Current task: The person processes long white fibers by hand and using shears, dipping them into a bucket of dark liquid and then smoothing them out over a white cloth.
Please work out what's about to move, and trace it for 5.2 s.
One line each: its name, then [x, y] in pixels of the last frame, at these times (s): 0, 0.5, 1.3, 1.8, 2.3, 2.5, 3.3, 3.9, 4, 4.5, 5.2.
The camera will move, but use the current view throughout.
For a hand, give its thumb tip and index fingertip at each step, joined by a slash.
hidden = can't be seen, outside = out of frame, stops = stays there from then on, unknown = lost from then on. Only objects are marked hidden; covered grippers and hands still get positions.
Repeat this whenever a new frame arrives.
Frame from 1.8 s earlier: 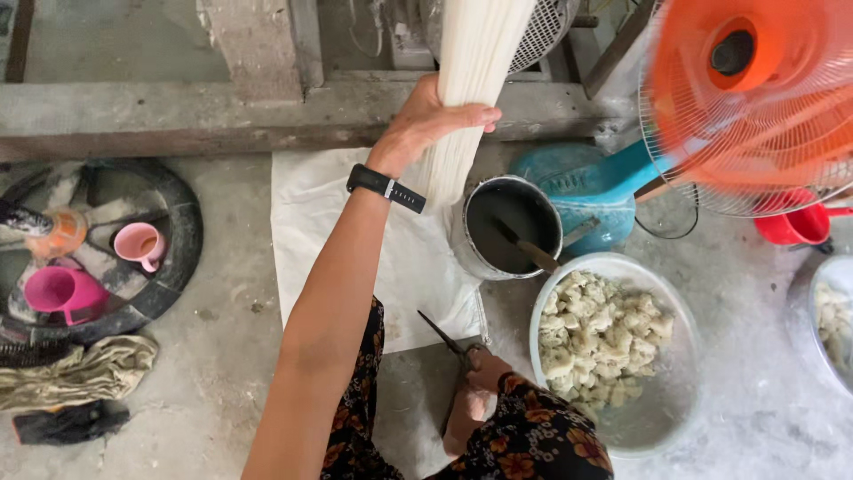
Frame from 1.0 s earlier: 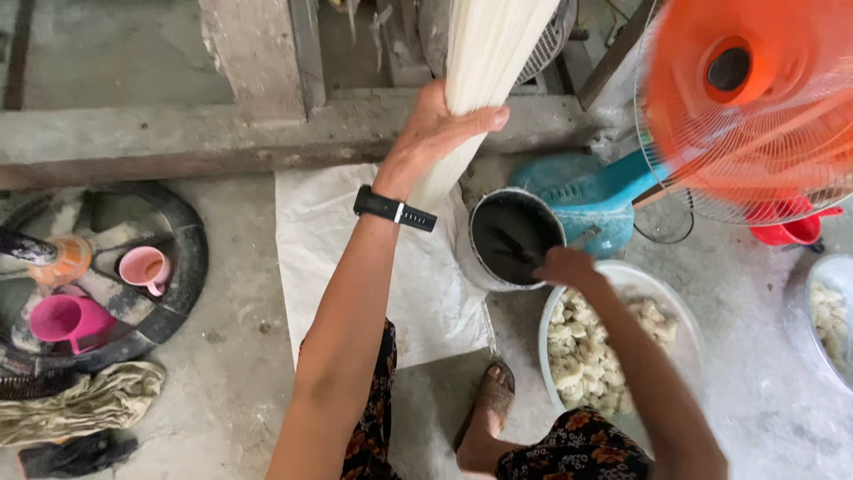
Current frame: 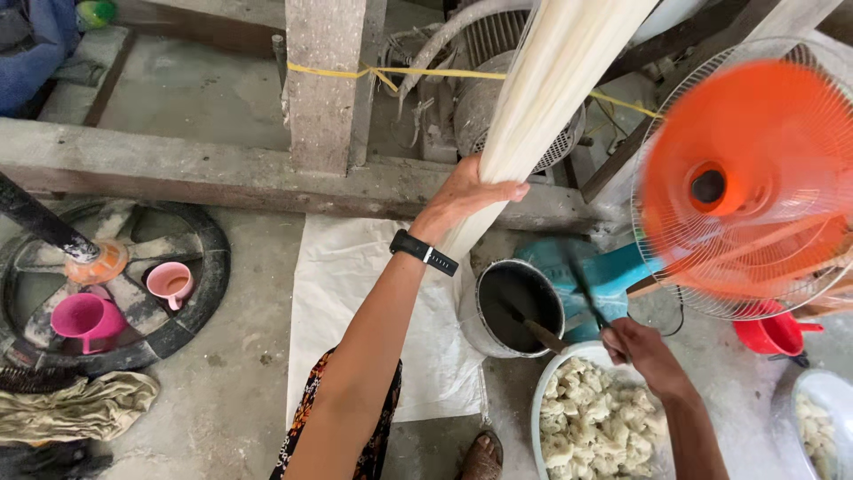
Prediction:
large black shears: [593, 304] [603, 313] [570, 311] [559, 305] [558, 306] [561, 305] [559, 307] stops
bundle of long white fibers: [529, 120] [537, 125] [514, 149] [511, 155] [494, 179] [491, 187] [493, 189] [498, 186] [497, 188] [494, 193] [492, 198]
left hand: [526, 196]/[514, 194] [528, 204]/[520, 203] [522, 191]/[509, 191] [535, 189]/[514, 180] [522, 197]/[512, 194] [524, 194]/[522, 178] stops
right hand: [611, 335]/[626, 353] [611, 361]/[576, 351] [567, 341]/[551, 345] [559, 339]/[544, 341] [559, 342]/[539, 351] [561, 344]/[542, 355] [564, 346]/[540, 351] [562, 349]/[541, 356] [561, 348]/[550, 376] stops

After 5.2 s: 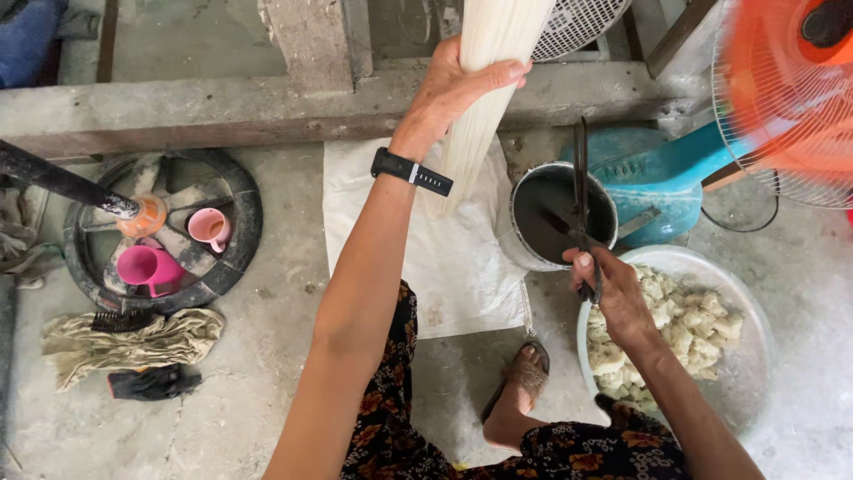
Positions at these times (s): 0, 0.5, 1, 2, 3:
large black shears: [582, 216] [584, 214] [614, 219] [556, 123] [526, 121]
bundle of long white fibers: [489, 88] [487, 88] [487, 89] [536, 26] [528, 45]
left hand: [528, 71]/[527, 62] [529, 86]/[522, 78] [527, 90]/[527, 85] [514, 128]/[519, 82] [506, 153]/[491, 161]
right hand: [585, 261]/[578, 292] [588, 262]/[567, 265] [604, 271]/[591, 255] [560, 209]/[606, 133] [550, 160]/[590, 137]

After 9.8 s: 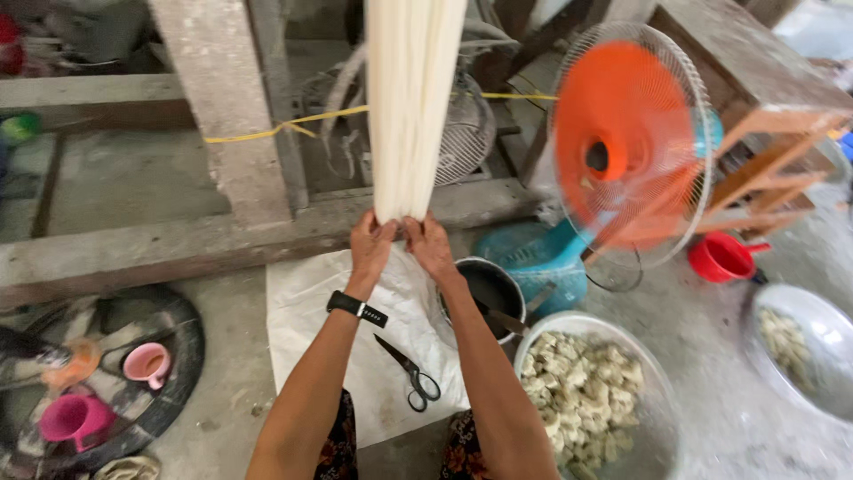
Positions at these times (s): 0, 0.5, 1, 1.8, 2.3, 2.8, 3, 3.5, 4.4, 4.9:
bundle of long white fibers: [411, 109] [419, 107] [413, 107] [413, 187] [412, 188] [411, 193] [410, 193] [410, 193] [409, 189] [409, 185]
left hand: [401, 213]/[390, 196] [401, 215]/[393, 203] [408, 219]/[400, 215] [399, 226]/[396, 212] [398, 231]/[395, 212] [397, 229]/[389, 220] stops
right hand: [402, 212]/[404, 226] [402, 215]/[401, 231] [411, 227]/[410, 231] [405, 227]/[404, 222] [405, 229]/[402, 225] [407, 229]/[403, 225] [405, 230]/[403, 225] [402, 232]/[402, 239] stops

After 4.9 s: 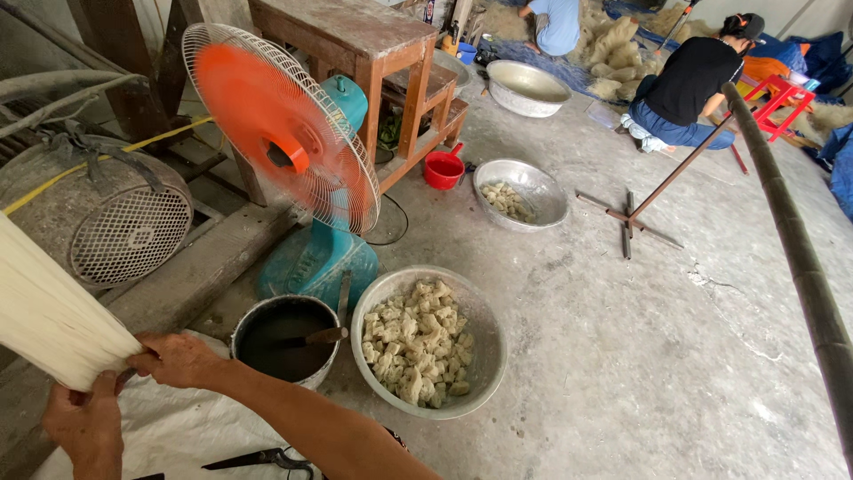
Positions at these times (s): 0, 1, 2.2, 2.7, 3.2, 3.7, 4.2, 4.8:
bundle of long white fibers: [53, 309] [44, 310] [36, 309] [31, 311] [26, 302] [26, 298] [24, 302] [22, 304]
left hand: [111, 357]/[93, 350] [114, 360]/[97, 366] [114, 363]/[99, 377] [113, 368]/[101, 368] [114, 367]/[104, 369] [120, 373]/[106, 374] [123, 377]/[116, 379] [123, 384]/[108, 378]
right hand: [111, 363]/[121, 366] [113, 366]/[125, 359] [114, 373]/[127, 366] [115, 374]/[123, 365] [112, 374]/[128, 368] [118, 377]/[130, 367] [120, 380]/[141, 370] [118, 389]/[124, 363]

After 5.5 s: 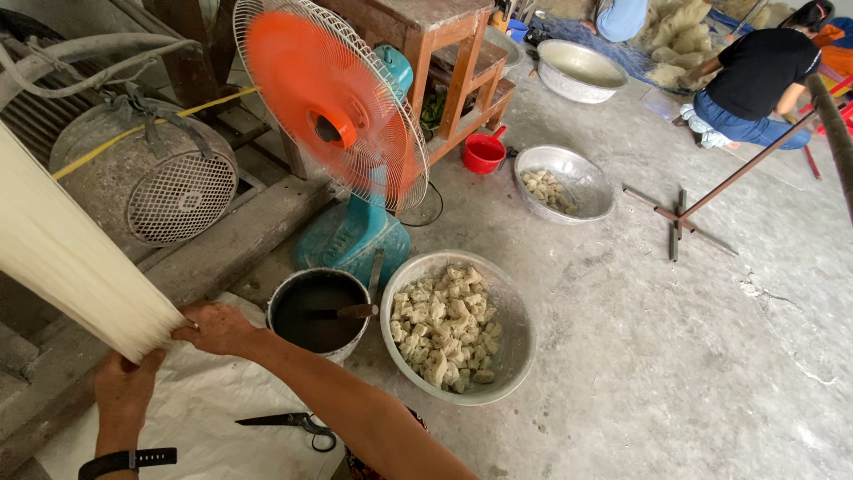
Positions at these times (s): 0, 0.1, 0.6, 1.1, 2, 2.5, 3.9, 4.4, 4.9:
bundle of long white fibers: [73, 256] [72, 254] [73, 256] [68, 246] [71, 258] [71, 258] [70, 260] [70, 251] [32, 229]
left hand: [168, 344]/[158, 339] [169, 341]/[157, 336] [176, 343]/[163, 347] [178, 346]/[162, 351] [180, 352]/[164, 351] [185, 356]/[167, 361] [194, 365]/[176, 376] [194, 365]/[170, 360] [196, 355]/[177, 351]
right hand: [158, 338]/[170, 325] [160, 337]/[172, 325] [166, 338]/[179, 327] [168, 340]/[182, 329] [181, 342]/[190, 334] [183, 345]/[191, 338] [186, 354]/[192, 347] [170, 369]/[192, 344] [159, 357]/[189, 341]

